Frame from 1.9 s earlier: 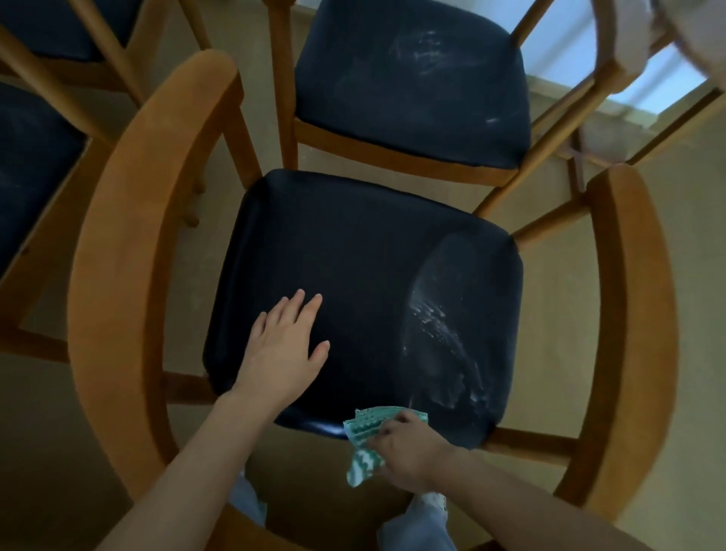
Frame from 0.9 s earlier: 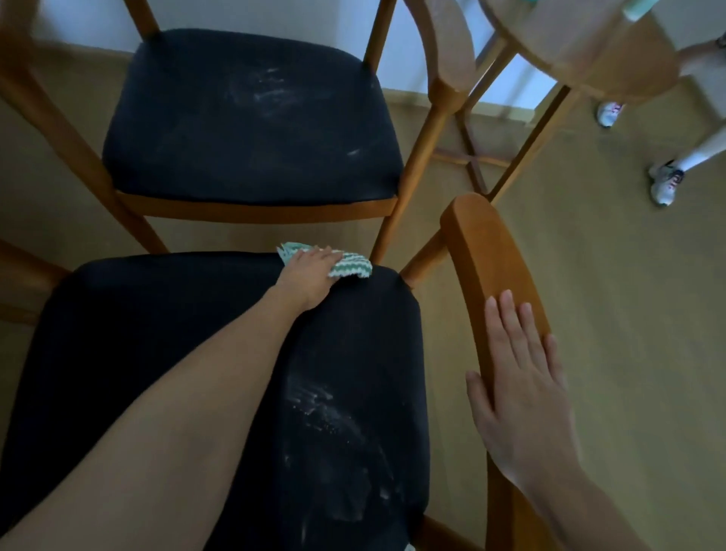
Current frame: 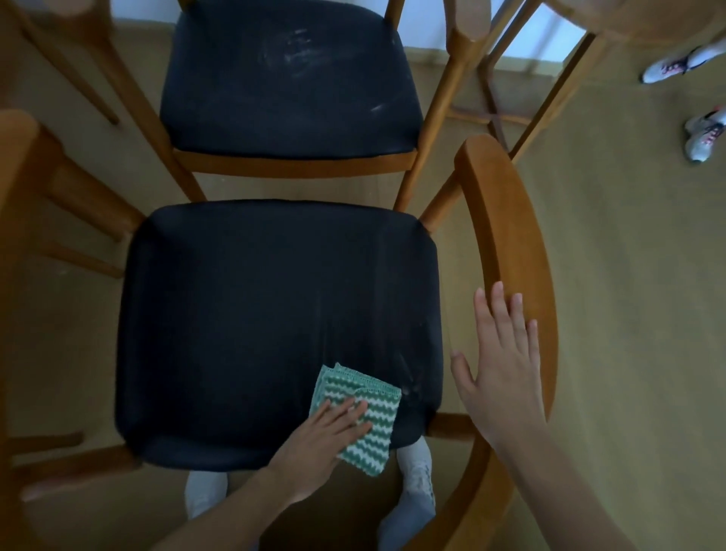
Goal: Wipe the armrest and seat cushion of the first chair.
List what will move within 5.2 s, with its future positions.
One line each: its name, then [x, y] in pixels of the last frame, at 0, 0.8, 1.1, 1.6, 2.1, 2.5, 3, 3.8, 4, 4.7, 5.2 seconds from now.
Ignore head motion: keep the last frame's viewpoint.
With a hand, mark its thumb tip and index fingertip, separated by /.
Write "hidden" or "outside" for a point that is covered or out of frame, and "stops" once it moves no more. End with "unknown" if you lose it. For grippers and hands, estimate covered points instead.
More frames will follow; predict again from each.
green and white zigzag cloth: [357, 417] [377, 231] [387, 219] [401, 323] [373, 453] [408, 350] [401, 209] [431, 333] [417, 381] [413, 351] [395, 209]
left hand: [326, 487]/[365, 425] [366, 250]/[376, 226] [398, 230]/[403, 207] [403, 353]/[420, 326] [360, 480]/[396, 466] [397, 339]/[415, 323] [418, 216]/[411, 200] [439, 358]/[451, 333] [417, 414]/[438, 385] [397, 324]/[409, 322] [407, 217]/[401, 202]
right hand: [460, 341]/[487, 293] [467, 289]/[486, 241] [475, 267]/[482, 220] [468, 293]/[486, 244] [454, 364]/[482, 310] [474, 316]/[503, 261] [480, 270]/[495, 223] [473, 307]/[502, 262] [469, 347]/[496, 297] [473, 305]/[501, 251] [467, 253]/[494, 211]

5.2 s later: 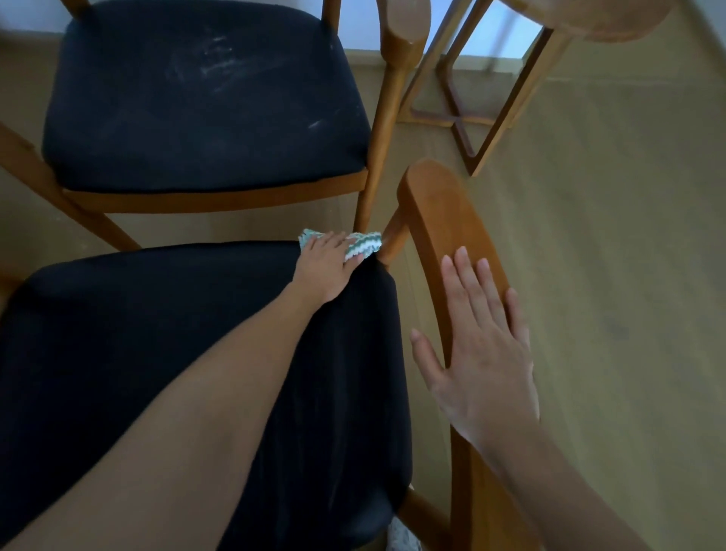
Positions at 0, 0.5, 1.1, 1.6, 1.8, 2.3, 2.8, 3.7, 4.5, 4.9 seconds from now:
green and white zigzag cloth: [343, 243] [347, 344] outside [271, 338] [225, 193] [253, 315] [263, 537] [224, 440] [311, 402] outside
left hand: [357, 253]/[350, 233] [361, 383]/[359, 352] outside [245, 331]/[270, 333] [227, 206]/[227, 192] [262, 355]/[273, 321] outside/[284, 541] [200, 425]/[227, 436] [307, 451]/[326, 408] outside
right hand: [416, 320]/[448, 260] [406, 373]/[438, 297] outside/[424, 478] [330, 453]/[355, 367] [308, 351]/[320, 280] [325, 373]/[334, 311] [293, 466]/[307, 392] [331, 468]/[344, 390] [404, 397]/[439, 321] [381, 480]/[410, 401]

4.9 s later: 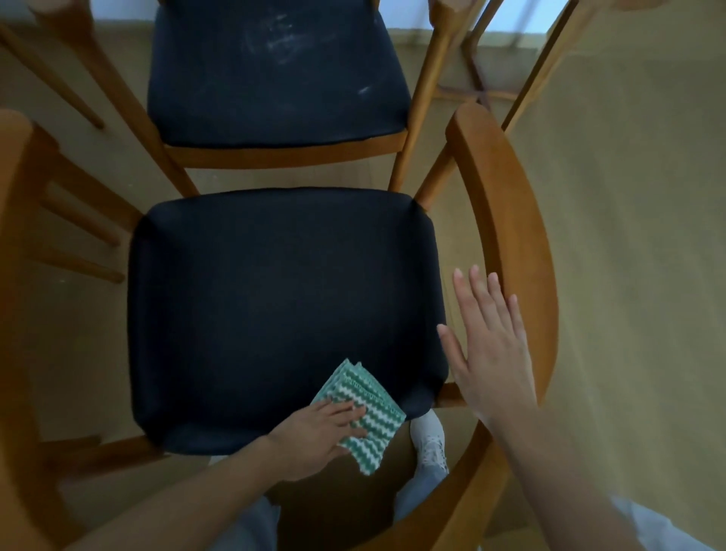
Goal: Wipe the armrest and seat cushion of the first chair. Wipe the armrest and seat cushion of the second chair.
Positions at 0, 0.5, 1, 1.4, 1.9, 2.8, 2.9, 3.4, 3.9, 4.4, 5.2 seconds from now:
green and white zigzag cloth: [360, 414] [333, 441] [394, 241] [426, 342] [385, 428] [428, 353] [489, 341] [696, 339] outside outside outside
left hand: [354, 440]/[374, 417] [334, 422]/[337, 437] [402, 262]/[402, 236] [423, 382]/[434, 357] [368, 454]/[396, 433] [414, 355]/[396, 367] [471, 338]/[450, 351] [723, 318]/[639, 328] [661, 268]/[605, 208] outside outside
right hand: [442, 317]/[461, 270] [452, 345]/[466, 291] [474, 285]/[507, 239] [475, 288]/[507, 241] [470, 293]/[499, 244] [463, 382]/[467, 284] [504, 372]/[501, 259] [689, 327]/[631, 283] outside outside outside

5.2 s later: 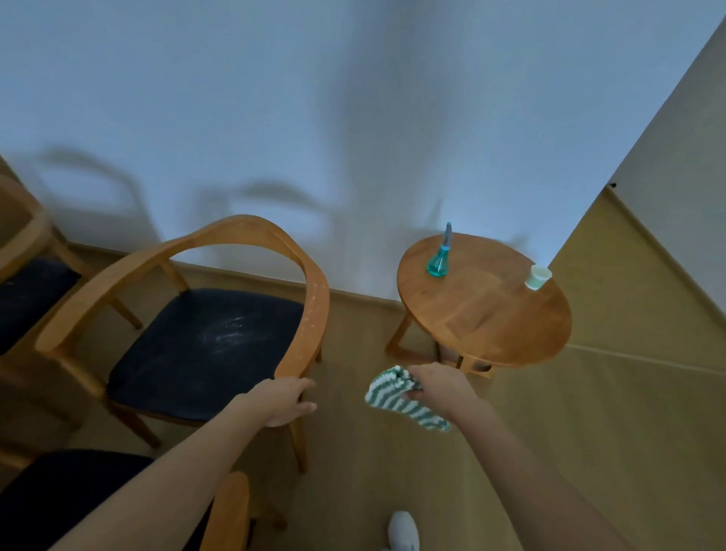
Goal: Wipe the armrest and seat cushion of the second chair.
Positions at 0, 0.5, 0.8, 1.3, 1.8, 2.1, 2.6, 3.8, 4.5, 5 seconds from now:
green and white zigzag cloth: [399, 395] [381, 305] [345, 284] [292, 270] [304, 309] [302, 330] [299, 336] [313, 287] [302, 257] [307, 308]
left hand: [316, 404]/[316, 379] [321, 335]/[309, 325] [290, 311]/[275, 299] [259, 325]/[234, 321] [299, 366]/[268, 367] [299, 392]/[266, 396] [289, 386]/[258, 391] [288, 365]/[262, 374] [287, 368]/[262, 376] [284, 367]/[254, 379]
right hand: [400, 390]/[414, 385] [377, 297]/[382, 297] [342, 278]/[349, 278] [286, 263]/[290, 262] [311, 315]/[292, 307] [314, 351]/[293, 346] [308, 353]/[290, 354] [316, 295]/[309, 300] [306, 268]/[289, 261] [316, 321]/[296, 322]

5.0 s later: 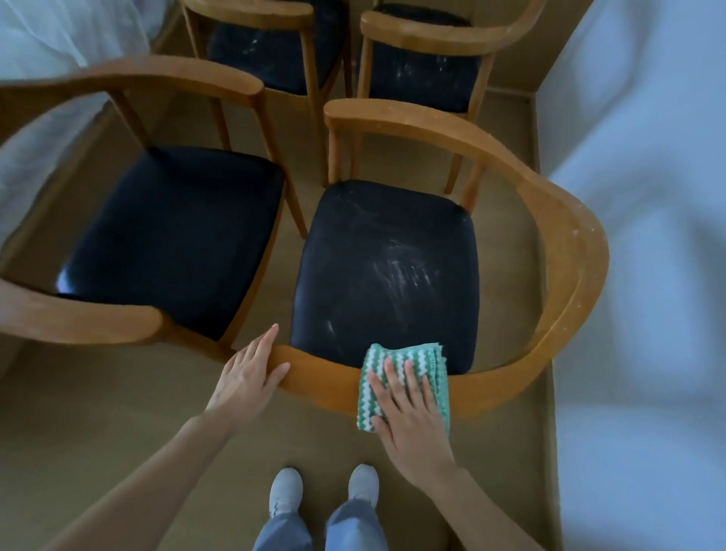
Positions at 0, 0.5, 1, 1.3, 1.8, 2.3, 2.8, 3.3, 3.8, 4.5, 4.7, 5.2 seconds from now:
green and white zigzag cloth: [404, 385] [310, 364] [433, 383] [296, 360] [372, 379] [285, 355] [375, 378] [331, 371] [384, 383] [502, 367] [417, 385] [519, 355]
left hand: [286, 359]/[273, 320] [233, 374]/[215, 345] [296, 358]/[279, 325] [274, 360]/[261, 332] [291, 350]/[266, 326] [264, 362]/[257, 349] [269, 355]/[263, 351] stops
right hand: [375, 405]/[378, 367] [299, 392]/[292, 356] [424, 400]/[410, 356] [289, 365]/[285, 328] [366, 385]/[353, 359] [283, 358]/[269, 332] [372, 386]/[352, 356] [328, 374]/[317, 346] [378, 384]/[363, 359] [486, 378]/[466, 360] [411, 382]/[397, 361] [501, 371]/[481, 352]

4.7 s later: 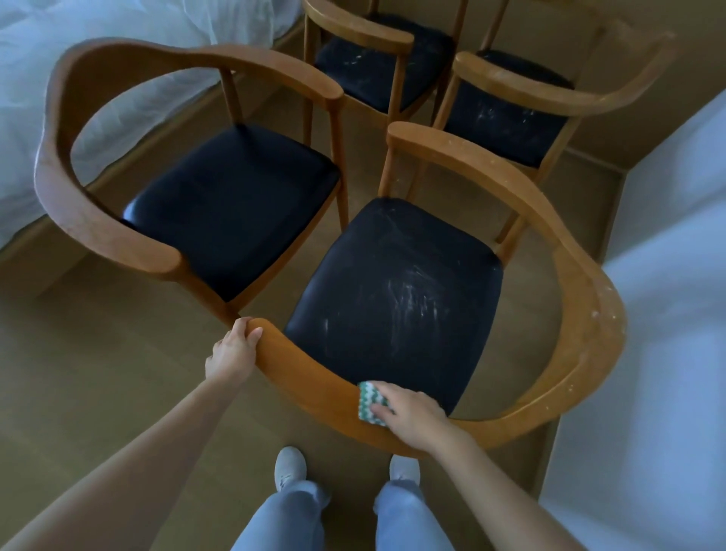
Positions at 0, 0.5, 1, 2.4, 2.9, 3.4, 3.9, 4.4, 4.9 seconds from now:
green and white zigzag cloth: [374, 403] [488, 415] [285, 347] [272, 342] [291, 385] [312, 385] [314, 386] [384, 433] [491, 427]
left hand: [254, 324]/[248, 319] [255, 324]/[248, 320] [240, 328]/[237, 313] [257, 322]/[257, 311] [278, 362]/[250, 349] [292, 374]/[257, 376] [286, 380]/[254, 385] [359, 423]/[322, 440] [468, 431]/[453, 438]
right hand: [368, 398]/[366, 375] [463, 424]/[452, 399] [278, 345]/[283, 320] [301, 359]/[308, 325] [307, 356]/[309, 327] [316, 358]/[310, 327] [323, 365]/[317, 338] [361, 374]/[345, 352] [444, 379]/[423, 357]

